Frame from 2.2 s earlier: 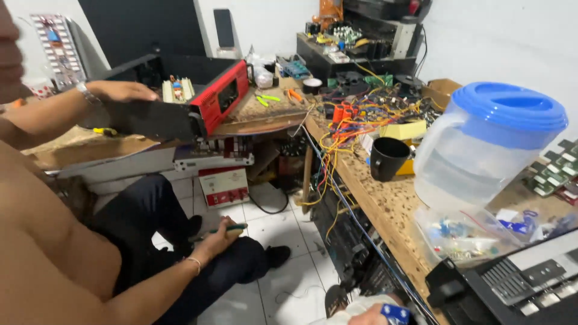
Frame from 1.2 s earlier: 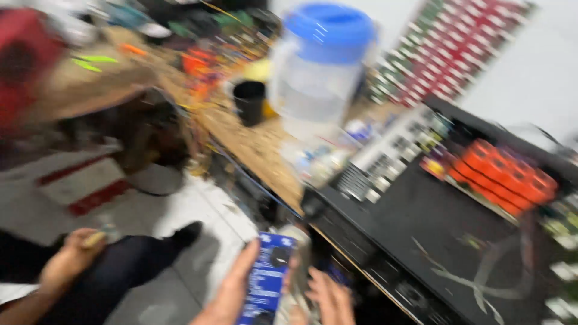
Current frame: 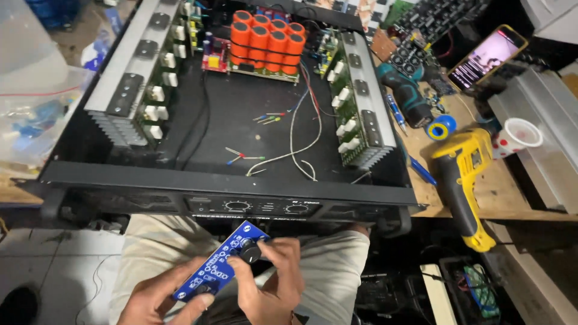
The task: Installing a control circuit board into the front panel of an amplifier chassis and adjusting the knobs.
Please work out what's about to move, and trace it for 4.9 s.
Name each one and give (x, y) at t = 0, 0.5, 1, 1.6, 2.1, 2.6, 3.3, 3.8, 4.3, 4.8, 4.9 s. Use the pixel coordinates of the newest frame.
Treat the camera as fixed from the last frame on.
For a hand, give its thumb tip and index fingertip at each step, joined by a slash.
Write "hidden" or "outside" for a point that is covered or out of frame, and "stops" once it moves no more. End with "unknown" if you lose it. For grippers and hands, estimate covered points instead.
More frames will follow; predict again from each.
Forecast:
blue circuit board with black knobs: (219, 264) (226, 257) (279, 253) (269, 232) (259, 234) (253, 232) (195, 236) (197, 230) (189, 247) (240, 206) (247, 194)
left hand: (211, 297)/(212, 261) (211, 283)/(206, 247) (247, 227)/(267, 245) (222, 216)/(262, 225) (202, 218)/(251, 242) (198, 218)/(239, 236) (135, 234)/(177, 240) (141, 226)/(188, 233) (139, 232)/(182, 253) (187, 223)/(216, 163) (187, 223)/(216, 163)
right hand: (232, 250)/(257, 246) (273, 266)/(291, 244) (307, 254)/(327, 231) (298, 230)/(321, 221) (289, 231)/(312, 230) (289, 230)/(312, 228) (224, 236)/(251, 228) (226, 231)/(252, 225) (214, 241)/(241, 236) (314, 223)/(311, 182) (324, 212)/(319, 178)

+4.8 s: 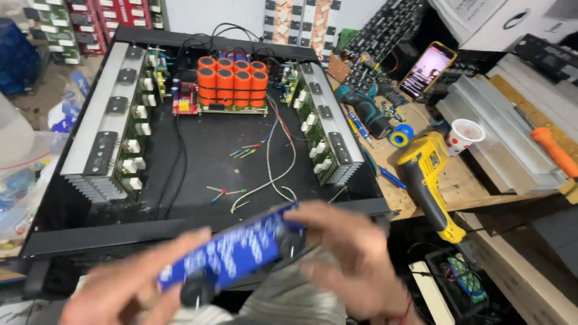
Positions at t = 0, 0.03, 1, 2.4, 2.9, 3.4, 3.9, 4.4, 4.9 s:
blue circuit board with black knobs: (233, 250) (237, 238) (262, 207) hidden hidden hidden hidden hidden hidden
left hand: (185, 274)/(205, 214) (185, 274)/(205, 214) (228, 210)/(246, 216) (218, 218)/(238, 223) (221, 219)/(240, 225) (224, 213)/(231, 224) (228, 217)/(214, 232) (244, 203)/(242, 209) (264, 225)/(282, 219)
right hand: (301, 254)/(293, 218) (308, 243)/(299, 214) (297, 199)/(297, 206) (284, 212)/(279, 217) (284, 212)/(283, 217) (283, 210)/(272, 214) (288, 244)/(289, 245) (301, 242)/(299, 246) (304, 241)/(305, 243)

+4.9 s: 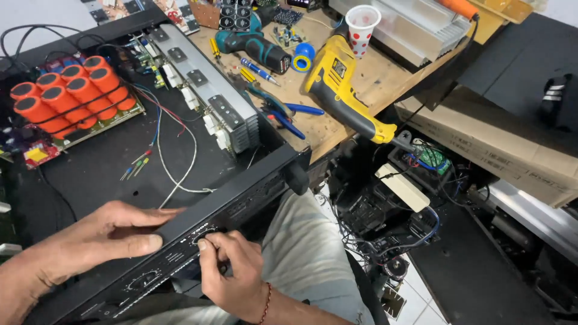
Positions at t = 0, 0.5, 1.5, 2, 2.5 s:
blue circuit board with black knobs: hidden hidden (181, 210) (147, 194) (116, 180)
left hand: (161, 243)/(189, 220) (158, 249)/(176, 256) (165, 220)/(187, 208) (168, 224)/(188, 211) (113, 186)/(121, 166)
right hand: (202, 241)/(205, 241) (203, 237)/(209, 251) (192, 267)/(189, 240) (242, 251)/(235, 240) (263, 249)/(256, 240)

